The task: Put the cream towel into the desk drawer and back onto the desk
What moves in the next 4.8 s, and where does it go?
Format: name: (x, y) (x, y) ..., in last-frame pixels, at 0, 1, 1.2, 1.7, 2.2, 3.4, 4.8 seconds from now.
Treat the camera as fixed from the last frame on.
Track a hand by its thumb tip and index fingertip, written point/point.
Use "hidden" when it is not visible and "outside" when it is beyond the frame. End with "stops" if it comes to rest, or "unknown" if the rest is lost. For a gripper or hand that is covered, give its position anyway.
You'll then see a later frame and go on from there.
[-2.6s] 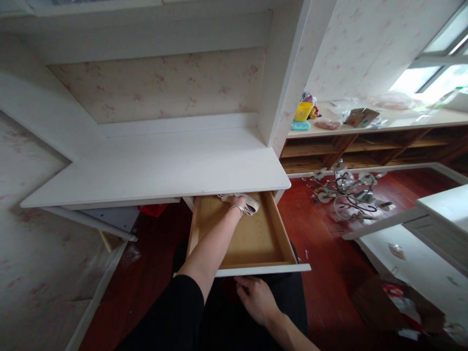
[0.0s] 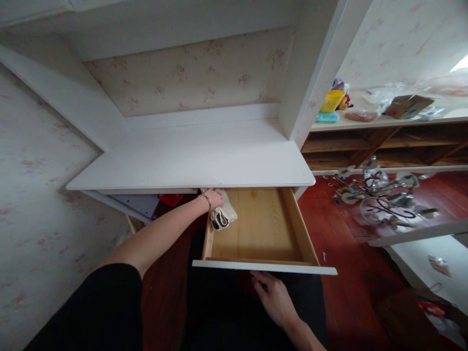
cream towel: (222, 211) (181, 227) (184, 253) (217, 260) (221, 227) (218, 199) (257, 210)
white-fronted wooden drawer: (260, 230) (257, 215) (254, 206) (250, 197) (249, 191) stops
left hand: (218, 208)/(217, 212) (171, 231)/(168, 222) (178, 253)/(175, 242) (210, 256)/(207, 246) (219, 225)/(214, 218) (224, 192)/(219, 188) (259, 204)/(258, 204)
right hand: (256, 279)/(248, 271) (252, 246)/(247, 243) (250, 225)/(247, 224) (248, 199)/(245, 201) (261, 181)/(258, 176) (288, 164)/(289, 164) (288, 165)/(290, 164)

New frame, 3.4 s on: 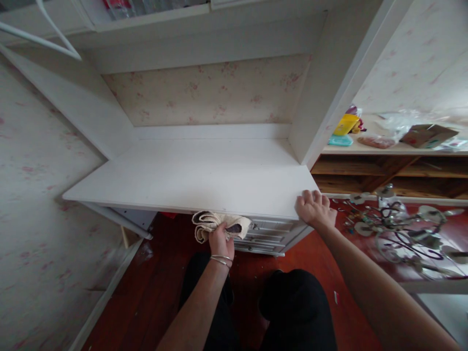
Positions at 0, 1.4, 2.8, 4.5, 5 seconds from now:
cream towel: (221, 225) (263, 239) (218, 161) (228, 186) (228, 186)
left hand: (228, 221)/(223, 215) (266, 234)/(264, 233) (219, 188)/(220, 177) (186, 188)/(188, 185) (185, 189)/(188, 186)

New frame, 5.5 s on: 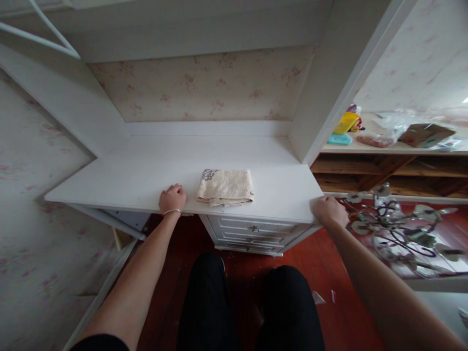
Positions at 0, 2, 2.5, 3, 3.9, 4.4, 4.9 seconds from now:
white-fronted wooden drawer: (254, 226) (254, 226) (254, 226) (255, 225) (262, 258) (264, 285) (256, 289)
left hand: (180, 189)/(183, 187) (179, 190)/(182, 188) (237, 238)/(243, 238) (258, 240)/(260, 229) (260, 303)/(266, 297) outside outside
right hand: (325, 198)/(323, 203) (322, 197)/(322, 200) (322, 198)/(324, 203) (320, 198)/(322, 202) (321, 200)/(322, 203) (244, 189)/(246, 173) (219, 207)/(225, 184)

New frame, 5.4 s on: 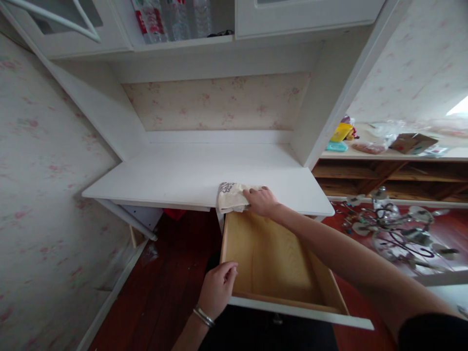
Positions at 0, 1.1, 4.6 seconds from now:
cream towel: (238, 197) (248, 244) (238, 217)
white-fronted wooden drawer: (278, 270) (275, 258) (275, 258)
left hand: (234, 267)/(240, 265) (235, 277)/(239, 279) (234, 276)/(237, 279)
right hand: (249, 206)/(245, 195) (242, 253)/(231, 245) (244, 200)/(242, 201)

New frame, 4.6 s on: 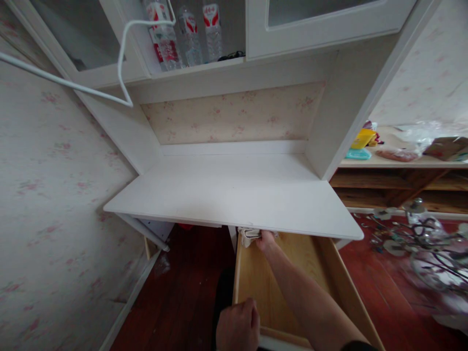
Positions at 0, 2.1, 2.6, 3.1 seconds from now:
cream towel: (252, 235) (314, 261) (327, 304) (293, 313)
white-fronted wooden drawer: (296, 291) (301, 299) (297, 300) (295, 297)
right hand: (258, 218)/(256, 219) (323, 253)/(317, 255) (350, 314)/(331, 312) (310, 332)/(302, 334)

